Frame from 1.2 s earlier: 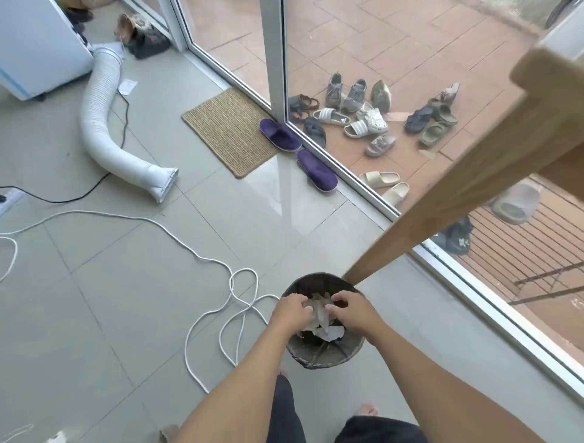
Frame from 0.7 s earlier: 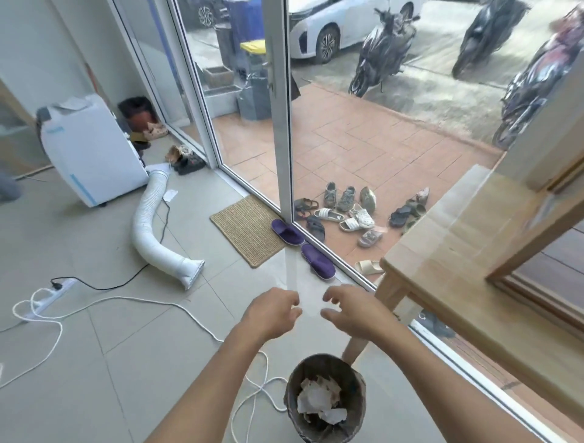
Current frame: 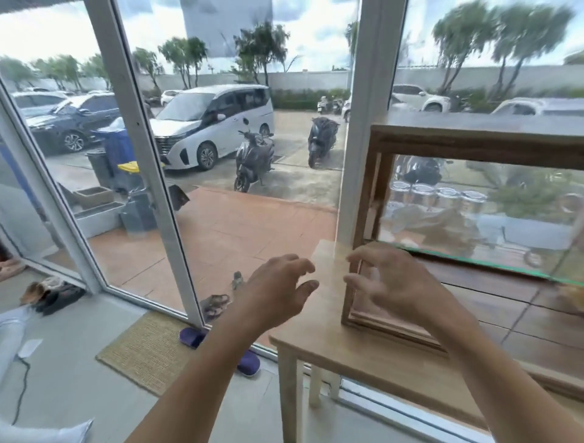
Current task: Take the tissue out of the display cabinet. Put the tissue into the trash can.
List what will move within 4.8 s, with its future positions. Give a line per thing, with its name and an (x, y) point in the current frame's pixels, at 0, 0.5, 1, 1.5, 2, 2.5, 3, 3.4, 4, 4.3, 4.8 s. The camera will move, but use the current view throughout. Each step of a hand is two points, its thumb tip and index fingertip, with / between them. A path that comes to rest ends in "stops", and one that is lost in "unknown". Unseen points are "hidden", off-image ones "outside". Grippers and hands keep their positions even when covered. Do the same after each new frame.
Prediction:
crumpled white tissue: (412, 224) (412, 224) (441, 229) (438, 229) (313, 311) (234, 431) outside outside outside outside hidden
left hand: (317, 280)/(314, 269) (448, 234)/(435, 201) (438, 236)/(429, 220) (433, 235)/(429, 237) (314, 307)/(315, 311) (236, 412)/(240, 417) outside outside outside (208, 396)/(200, 385) (263, 294)/(264, 279)
right hand: (343, 276)/(344, 263) (473, 223)/(475, 199) (447, 244)/(439, 219) (433, 241)/(436, 238) (314, 314)/(314, 309) (230, 412)/(231, 411) outside outside outside (224, 394)/(226, 369) (281, 294)/(282, 261)

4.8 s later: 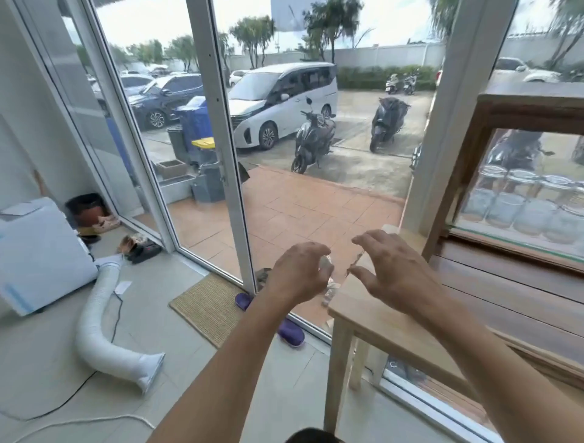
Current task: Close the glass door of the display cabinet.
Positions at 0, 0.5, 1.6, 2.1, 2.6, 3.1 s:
sliding glass cabinet door: outside outside outside outside outside (581, 249)
left hand: (330, 265)/(330, 252) (520, 261)/(514, 245) outside outside (507, 201)/(522, 204) outside
right hand: (349, 266)/(351, 236) (569, 268)/(582, 242) outside outside outside outside

